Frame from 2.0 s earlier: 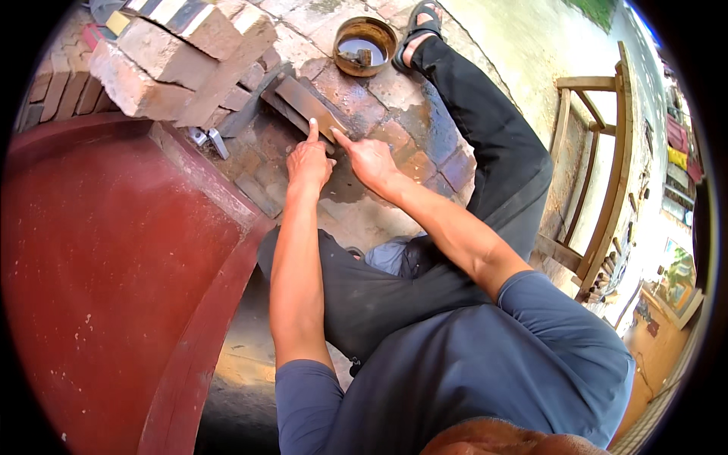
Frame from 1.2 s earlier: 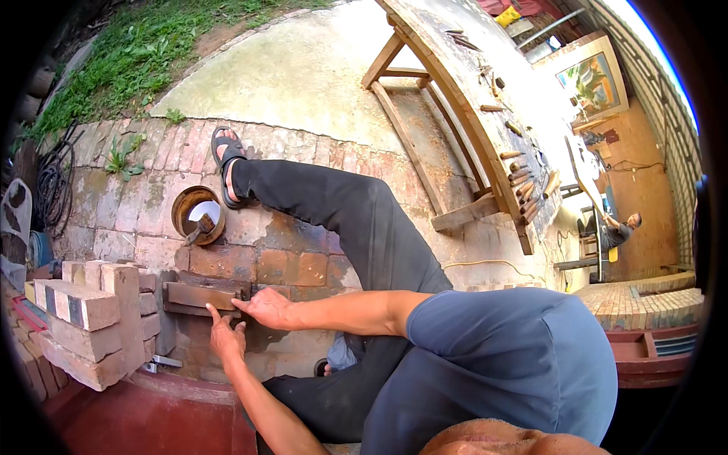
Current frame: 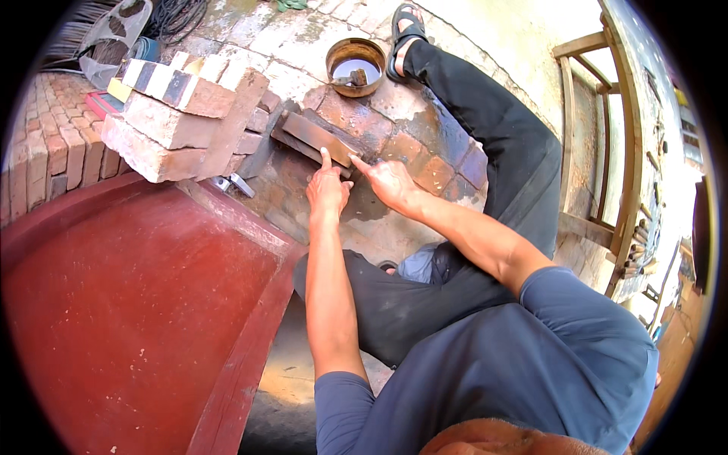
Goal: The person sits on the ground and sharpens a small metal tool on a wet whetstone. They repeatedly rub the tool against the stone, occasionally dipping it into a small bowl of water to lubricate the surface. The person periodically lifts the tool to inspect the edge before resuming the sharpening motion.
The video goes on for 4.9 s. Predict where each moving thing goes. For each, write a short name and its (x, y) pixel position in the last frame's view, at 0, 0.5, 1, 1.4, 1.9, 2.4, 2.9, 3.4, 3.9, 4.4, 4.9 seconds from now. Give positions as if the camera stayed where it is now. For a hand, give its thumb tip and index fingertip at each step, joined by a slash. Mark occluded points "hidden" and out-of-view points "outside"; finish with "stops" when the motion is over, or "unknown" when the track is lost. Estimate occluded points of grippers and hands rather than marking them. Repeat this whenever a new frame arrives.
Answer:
small wooden-handled carving chisel: (354, 157) (343, 146) (351, 153) (347, 145) (392, 160) (465, 248) (466, 289) (484, 310) (480, 313) (472, 312) (475, 307)
left hand: (350, 183)/(335, 164) (348, 179)/(329, 153) (347, 179)/(334, 165) (349, 179)/(340, 168) (343, 179)/(328, 165) (448, 254)/(440, 239) (452, 281)/(448, 275) (472, 310)/(469, 301) (467, 318)/(462, 307) (460, 315)/(455, 305) (462, 313)/(458, 303)
right hand: (374, 176)/(357, 157) (368, 168)/(353, 148) (374, 173)/(356, 154) (370, 167)/(353, 148) (390, 165)/(384, 148) (464, 231)/(432, 231) (494, 298)/(480, 292) (503, 303)/(490, 300) (498, 308)/(488, 298) (495, 296)/(485, 287) (495, 287)/(486, 276)

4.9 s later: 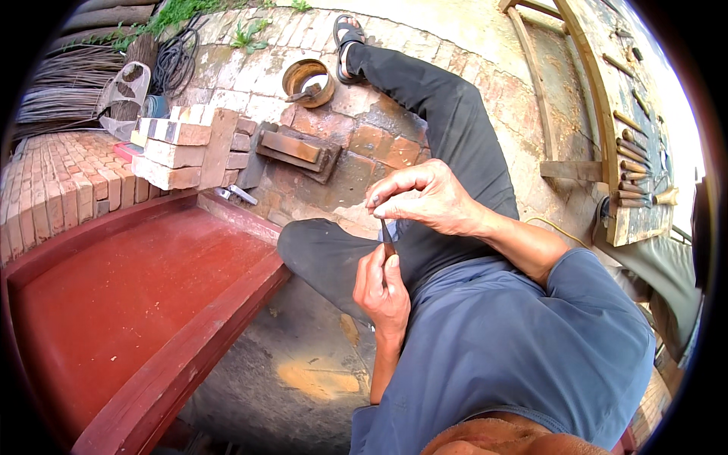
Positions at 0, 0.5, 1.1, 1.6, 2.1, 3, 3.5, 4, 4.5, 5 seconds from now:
small wooden-handled carving chisel: (388, 242) (389, 241) (387, 242) (383, 245) (381, 239) (385, 228) (385, 207) (337, 146) (324, 153) (332, 150)
left hand: (391, 255)/(384, 246) (393, 254)/(385, 245) (392, 253)/(382, 245) (389, 256)/(378, 254) (384, 253)/(375, 252) (390, 242)/(383, 231) (391, 219)/(383, 205) (323, 189)/(313, 183) (322, 178)/(312, 174) (326, 170)/(321, 163)
right hand: (382, 213)/(371, 205) (383, 212)/(373, 201) (387, 213)/(380, 206) (384, 199)/(374, 197) (383, 195)/(375, 194) (378, 206)/(371, 202) (366, 185)/(365, 197) (337, 151)/(327, 143) (342, 156)/(327, 151) (338, 158)/(336, 155)

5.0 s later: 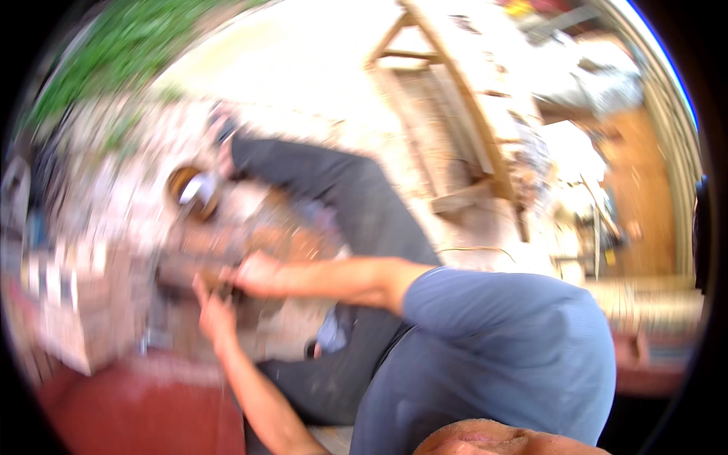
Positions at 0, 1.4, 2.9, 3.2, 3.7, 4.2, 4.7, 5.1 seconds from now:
small wooden-handled carving chisel: (227, 275) (366, 211) (357, 193) stops
left hand: (229, 298)/(219, 291) (199, 321)/(186, 328) (212, 295)/(199, 309) (208, 303)/(198, 321) (208, 306)/(198, 323) stops
right hand: (238, 282)/(233, 278) (322, 213)/(311, 198) (314, 178)/(318, 174) (320, 181)/(322, 178) stops

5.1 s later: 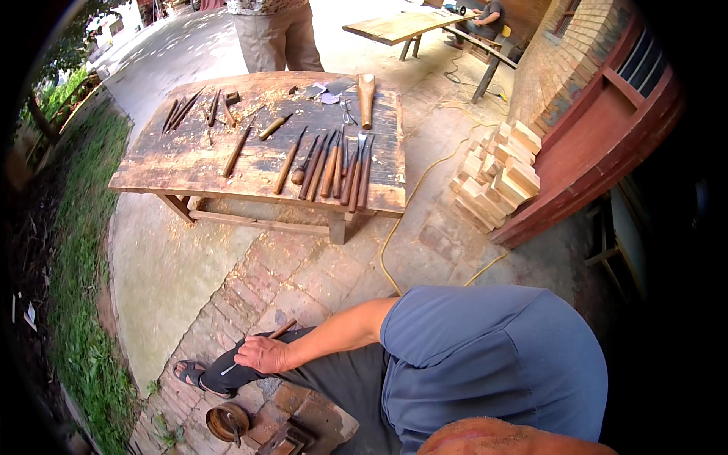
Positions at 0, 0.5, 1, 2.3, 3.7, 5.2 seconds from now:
small wooden-handled carving chisel: (271, 337) (255, 342) (257, 348) (279, 386) (283, 440) (284, 438)
left hand: (303, 451)/outside outside outside/(368, 452) outside (324, 444)/(321, 450) (314, 441)/(307, 443)
right hand: (248, 362)/(247, 361) (243, 357)/(238, 355) (247, 362)/(238, 360) (273, 420)/(259, 425) (291, 424)/(281, 436) (291, 427)/(284, 435)

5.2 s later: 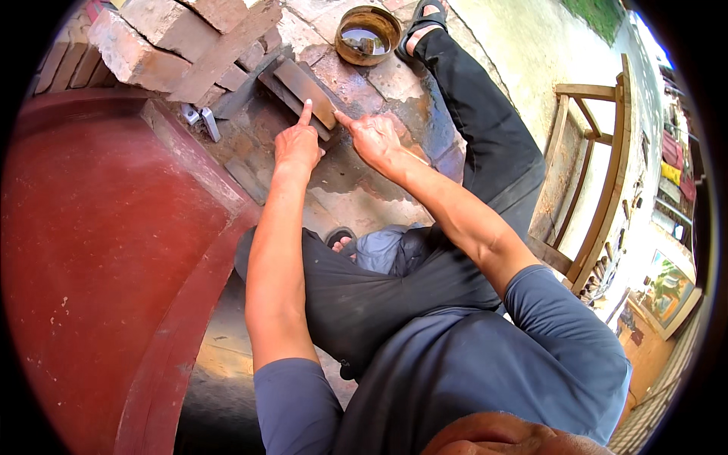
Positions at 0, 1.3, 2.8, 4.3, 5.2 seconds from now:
left hand: (320, 154)/(312, 141) (322, 157)/(315, 135) (326, 153)/(316, 127) (323, 148)/(310, 112) (325, 151)/(315, 123)

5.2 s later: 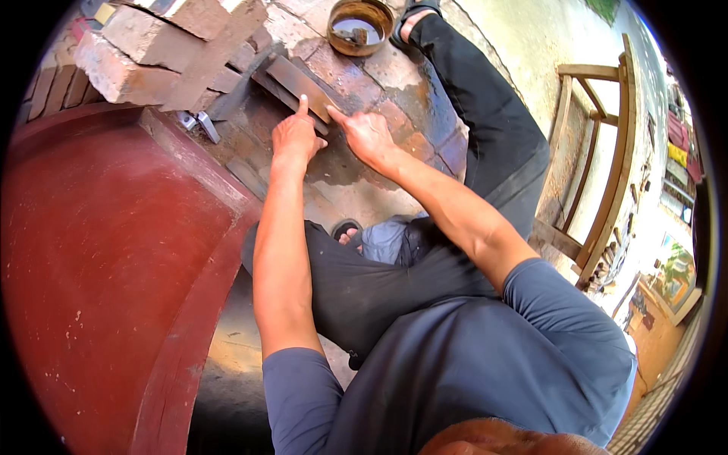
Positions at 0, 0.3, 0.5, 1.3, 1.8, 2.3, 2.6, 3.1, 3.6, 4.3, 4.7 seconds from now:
small wooden-handled carving chisel: (330, 108) (330, 108) (344, 122) (332, 102) (344, 119) (333, 111) (334, 110) (334, 103) (343, 122) (334, 111) (330, 109)
left hand: (325, 147)/(313, 119) (325, 144)/(311, 110) (327, 145)/(313, 114) (327, 136)/(310, 102) (328, 140)/(310, 109) (331, 141)/(311, 103) (329, 140)/(311, 104) (325, 140)/(310, 102) (324, 142)/(309, 109) (310, 128)/(303, 102) (316, 131)/(310, 110)

